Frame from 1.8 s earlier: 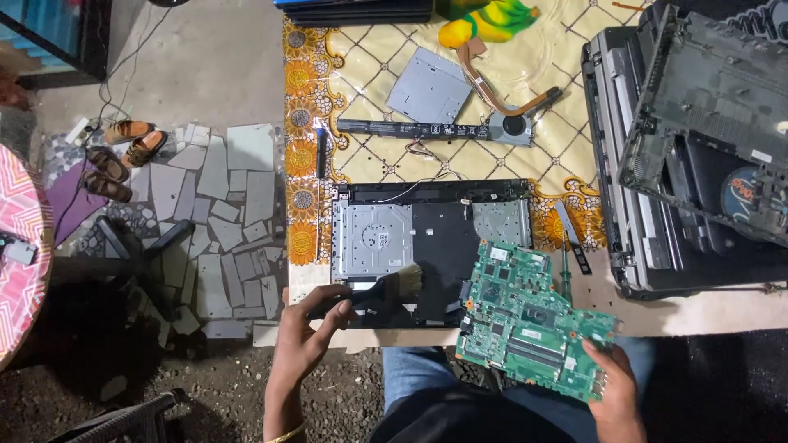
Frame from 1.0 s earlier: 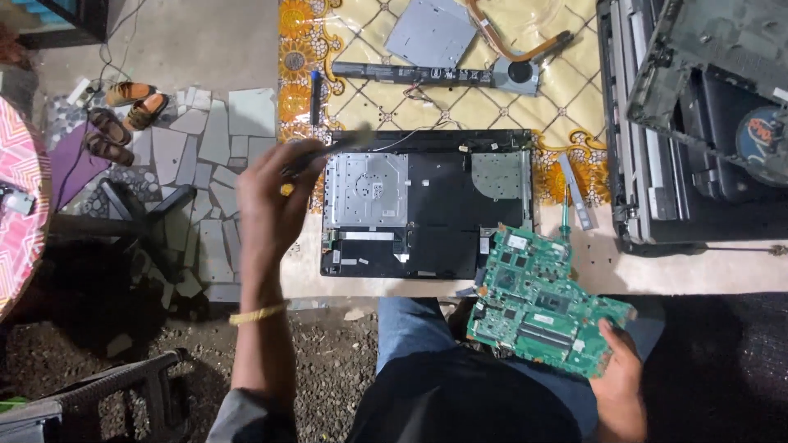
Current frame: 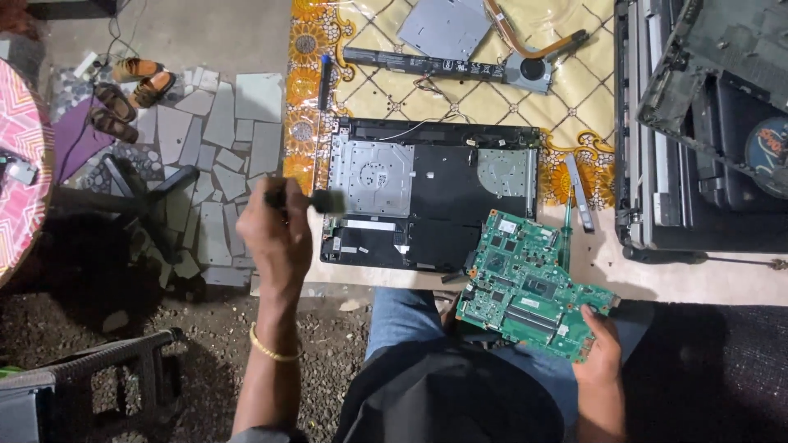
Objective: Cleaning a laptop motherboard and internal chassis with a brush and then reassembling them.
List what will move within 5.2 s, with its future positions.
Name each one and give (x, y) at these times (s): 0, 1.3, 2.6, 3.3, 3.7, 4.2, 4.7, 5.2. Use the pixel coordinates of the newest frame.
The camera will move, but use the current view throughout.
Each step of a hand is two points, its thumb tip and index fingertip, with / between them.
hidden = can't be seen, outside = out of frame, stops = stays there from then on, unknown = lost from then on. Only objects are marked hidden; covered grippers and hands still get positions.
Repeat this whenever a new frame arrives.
black-handled paint brush: (308, 201) (340, 262) (361, 253) (310, 274) (356, 213) (473, 127) (522, 129) (502, 184)
green laptop motherboard: (527, 288) (522, 282) (521, 279) (520, 275) (558, 297) (577, 334) (572, 338) (568, 344)
left hand: (295, 185)/(295, 190) (327, 270)/(330, 269) (339, 252)/(351, 260) (283, 277)/(295, 285) (338, 224)/(345, 214) (466, 131)/(473, 120) (519, 135)/(527, 125) (491, 178)/(491, 181)
right hand: (587, 314)/(581, 298) (578, 307)/(573, 297) (578, 307)/(572, 297) (576, 301)/(572, 290) (619, 327)/(614, 309) (638, 361)/(632, 348) (629, 361)/(619, 349) (609, 377)/(617, 357)

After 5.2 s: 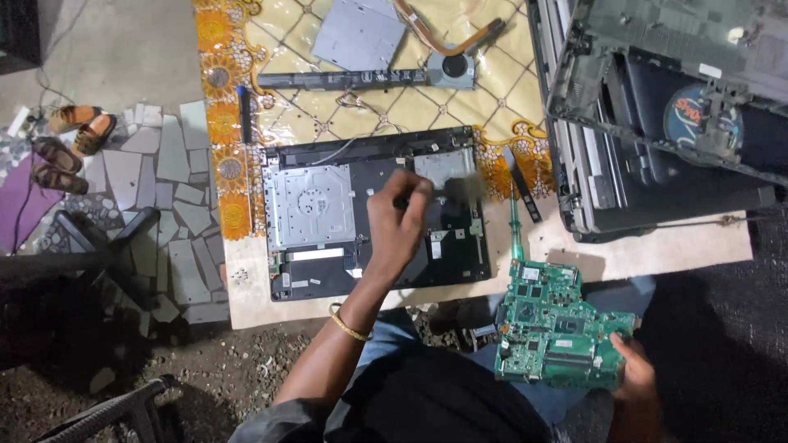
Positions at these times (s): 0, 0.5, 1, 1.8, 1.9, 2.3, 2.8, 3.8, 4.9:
black-handled paint brush: (438, 193) (437, 266) (428, 293) (433, 278) (452, 291) (446, 278) (439, 279) (391, 268) (240, 304)
green laptop motherboard: (558, 327) (558, 323) (560, 323) (560, 321) (560, 319) (560, 323) (558, 321) (557, 321) (549, 310)
left hand: (426, 189)/(429, 191) (435, 271)/(435, 274) (414, 306)/(417, 306) (424, 285)/(425, 287) (436, 298)/(438, 298) (434, 283)/(438, 285) (423, 283)/(427, 287) (375, 289)/(381, 284) (225, 332)/(228, 327)
right hand: (602, 356)/(608, 335) (605, 348)/(604, 333) (615, 337)/(608, 328) (616, 336)/(607, 325) (614, 336)/(606, 326) (615, 338)/(604, 324) (612, 337)/(603, 322) (612, 337)/(603, 324) (606, 326)/(600, 307)

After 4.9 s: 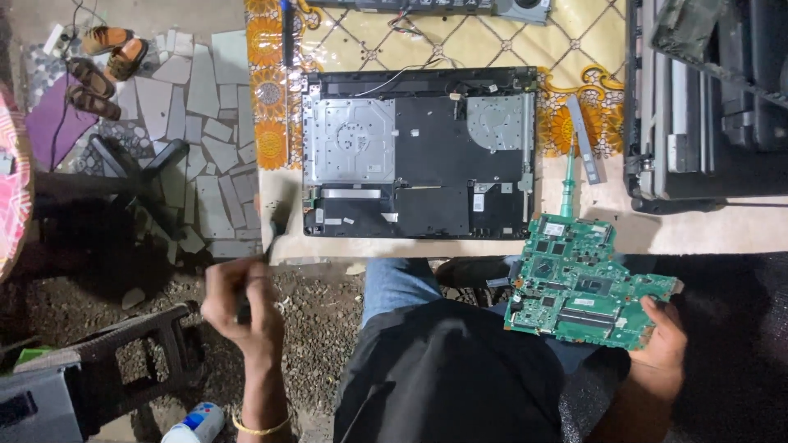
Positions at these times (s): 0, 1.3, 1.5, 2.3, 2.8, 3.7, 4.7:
black-handled paint brush: (270, 246) (306, 249) (307, 248) (287, 264) (292, 211) (385, 120) (449, 80)
green laptop motherboard: (584, 285) (579, 266) (580, 266) (576, 266) (576, 268) (584, 274) (569, 275)
left hand: (254, 272)/(257, 267) (307, 258)/(307, 261) (311, 254)/(308, 261) (276, 256)/(281, 279) (297, 215)/(286, 216) (387, 124)/(381, 130) (459, 89)/(452, 81)
right hand: (647, 307)/(643, 287) (649, 286)/(644, 263) (650, 286)/(647, 261) (643, 286)/(641, 261) (643, 290)/(640, 262) (653, 293)/(648, 272) (636, 293)/(634, 276)

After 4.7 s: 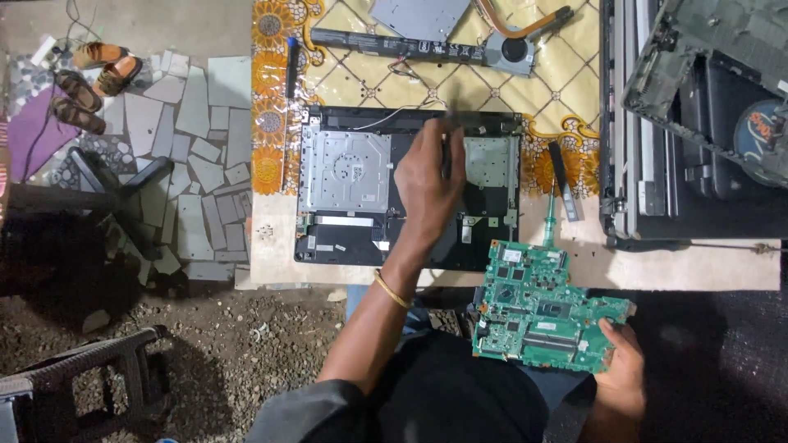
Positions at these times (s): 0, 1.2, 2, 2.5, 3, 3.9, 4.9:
black-handled paint brush: (449, 127) (455, 162) (480, 158) (510, 182) (468, 157) (465, 202) (386, 142)
left hand: (457, 135)/(452, 128) (473, 173)/(463, 171) (475, 181)/(489, 157) (497, 198)/(521, 179) (482, 145)/(475, 155) (478, 187)/(475, 206) (384, 158)/(383, 145)

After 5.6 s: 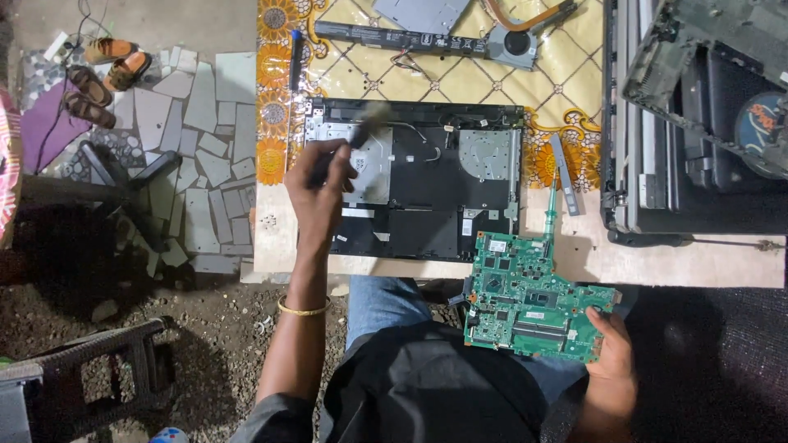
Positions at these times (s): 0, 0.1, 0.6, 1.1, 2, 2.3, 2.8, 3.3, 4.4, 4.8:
black-handled paint brush: (347, 144) (327, 140) (298, 128) (271, 136) (265, 204) (318, 238) (384, 272) (411, 244) (431, 314) (370, 262)
green laptop motherboard: (533, 300) (533, 299) (531, 301) (531, 299) (535, 286) (492, 220) (466, 213) (463, 221) (457, 233) (453, 253)
left hand: (348, 154)/(347, 145) (324, 150)/(325, 137) (299, 138)/(300, 131) (276, 139)/(274, 140) (271, 226)/(264, 213) (273, 254)/(280, 241) (361, 305)/(369, 292) (400, 297)/(401, 284) (407, 322)/(396, 338) (345, 291)/(346, 295)
right hand: (593, 315)/(588, 303) (594, 315)/(592, 302) (592, 316)/(589, 303) (592, 312)/(586, 302) (605, 303)/(598, 292) (560, 229)/(556, 236) (540, 239)/(533, 231) (537, 241)/(526, 247) (547, 248)/(526, 236) (541, 259)/(513, 247)

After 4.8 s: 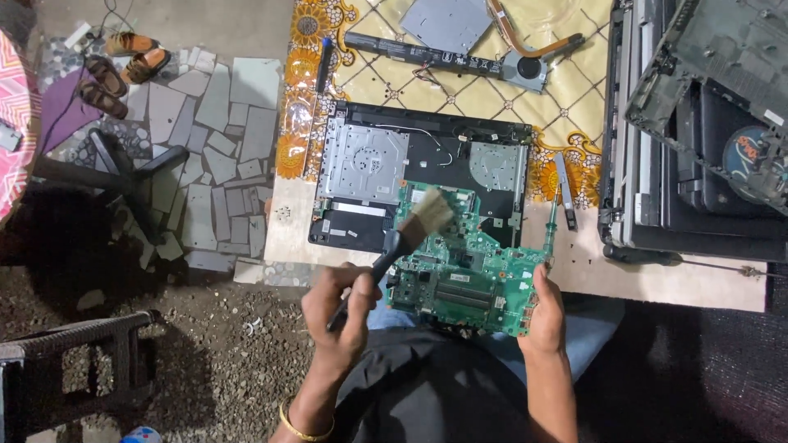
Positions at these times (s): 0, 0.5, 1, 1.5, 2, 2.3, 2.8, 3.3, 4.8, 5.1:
black-handled paint brush: (392, 255) (268, 229) (286, 196) (283, 197) (286, 197) stops
green laptop motherboard: (458, 261) (488, 232) (489, 220) (483, 197) (483, 186) (481, 185) (472, 189) (474, 196) (479, 201) (478, 202)
left hand: (366, 280)/(366, 284) (245, 254)/(247, 240) (304, 212)/(305, 202) (311, 213)/(306, 204) (318, 212)/(312, 205) (318, 212)/(312, 205) (320, 212)/(314, 205) stops
right hand: (542, 272)/(515, 259) (578, 243)/(556, 229) (583, 229)/(560, 216) (578, 204)/(554, 193) (573, 200)/(552, 184) (567, 197)/(552, 181) (557, 199)/(539, 187) (555, 202)/(546, 191) (561, 210)/(550, 198) (557, 210)/(548, 200)

